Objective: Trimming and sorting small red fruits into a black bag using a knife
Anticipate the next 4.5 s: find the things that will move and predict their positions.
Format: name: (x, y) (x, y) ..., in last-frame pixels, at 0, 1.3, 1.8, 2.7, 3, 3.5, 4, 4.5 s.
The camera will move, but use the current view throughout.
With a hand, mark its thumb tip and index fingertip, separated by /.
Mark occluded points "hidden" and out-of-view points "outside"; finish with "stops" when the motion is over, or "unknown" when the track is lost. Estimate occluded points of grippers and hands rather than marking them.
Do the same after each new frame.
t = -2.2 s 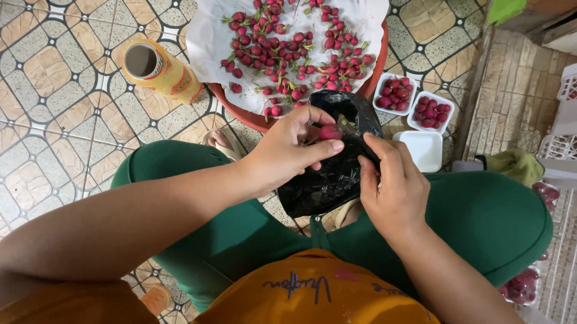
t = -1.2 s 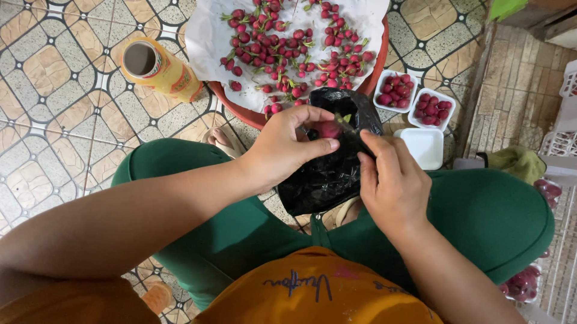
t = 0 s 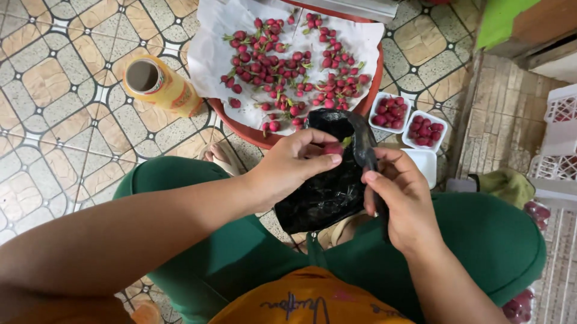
small black-handled knife: (377, 193) (367, 197) (365, 193) (358, 175) stops
red radish: (333, 149) (336, 153) (335, 154) stops
left hand: (343, 160)/(341, 141) (338, 163)/(341, 140) (337, 166)/(341, 143) (340, 169)/(342, 145) (343, 171)/(345, 147) (341, 172)/(344, 150) (341, 170)/(346, 153) (339, 162)/(348, 148)
right hand: (369, 173)/(372, 153) (365, 179)/(354, 163) (363, 179)/(356, 157) (361, 179)/(361, 153) (362, 181)/(362, 152) (360, 182)/(368, 147) stops

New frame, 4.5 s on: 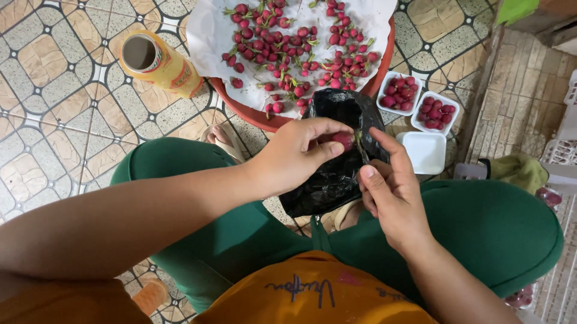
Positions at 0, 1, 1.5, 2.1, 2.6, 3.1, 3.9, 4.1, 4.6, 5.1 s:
small black-handled knife: (365, 158) (458, 164) (501, 99) (452, 109) (464, 107) (467, 97) (464, 102) (461, 102) (459, 105) (499, 72)
red radish: (342, 140) (397, 159) (479, 108) hidden hidden hidden hidden hidden hidden hidden
left hand: (344, 144)/(354, 129) (360, 182)/(357, 120) (335, 173)/(344, 149) (341, 184)/(346, 170) (323, 106)/(322, 74) (315, 4)/outside (314, 13)/outside (333, 24)/(345, 14) (321, 17)/(322, 5) (346, 68)/(339, 48)
right hand: (368, 167)/(374, 131) (401, 168)/(436, 129) (479, 107)/(502, 90) (441, 119)/(456, 102) (457, 108)/(472, 97) (459, 97)/(478, 81) (457, 99)/(474, 85) (455, 103)/(470, 87) (453, 101)/(470, 86) (482, 82)/(495, 69)

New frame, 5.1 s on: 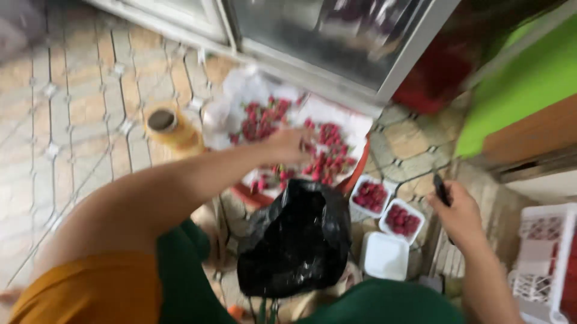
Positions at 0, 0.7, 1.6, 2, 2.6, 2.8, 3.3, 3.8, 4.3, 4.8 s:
small black-handled knife: (441, 190) (323, 218) (301, 206) (304, 207) (308, 206) (306, 210) (330, 234) (468, 211) (424, 216) (410, 211)
small red radish: (307, 144) (306, 183) (292, 187) (295, 188) (294, 194) (290, 192) (301, 213) (426, 208) hidden hidden
left hand: (312, 161)/(310, 146) (304, 186)/(309, 183) (292, 190)/(296, 176) (295, 191)/(300, 180) (296, 196)/(302, 183) (289, 190)/(299, 183) (296, 222)/(304, 187) (289, 202)/(299, 186) (284, 196)/(291, 193) (298, 196)/(302, 193)
right hand: (427, 195)/(439, 187) (334, 215)/(330, 200) (302, 214)/(306, 194) (304, 216)/(309, 196) (310, 217)/(312, 195) (308, 221)/(313, 196) (301, 229)/(341, 199) (425, 217)/(460, 191) (421, 225)/(429, 207) (410, 215)/(411, 201)

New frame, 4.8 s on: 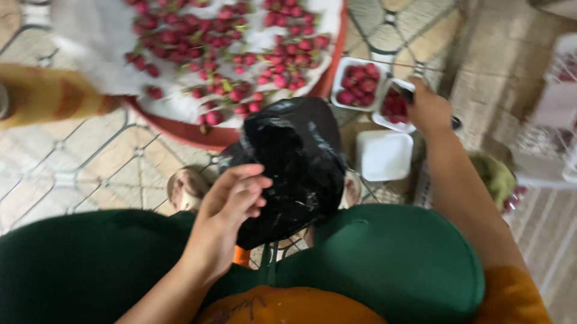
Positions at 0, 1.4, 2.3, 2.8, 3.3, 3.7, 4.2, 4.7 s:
small black-handled knife: (410, 96) (435, 94) outside (378, 277) (327, 279) (314, 285) (317, 272) (318, 274)
plump red radish: hidden hidden (212, 323) (239, 271) (265, 202) (275, 231) (275, 235) (272, 246)
left hand: (254, 190)/(260, 171) (276, 26)/(268, 14) outside/(224, 286) (246, 306)/(244, 235) (253, 207)/(269, 197) (275, 251)/(283, 215) (281, 258)/(281, 218) (282, 272)/(278, 230)
right hand: (410, 104)/(410, 82) (429, 96)/(459, 74) unknown

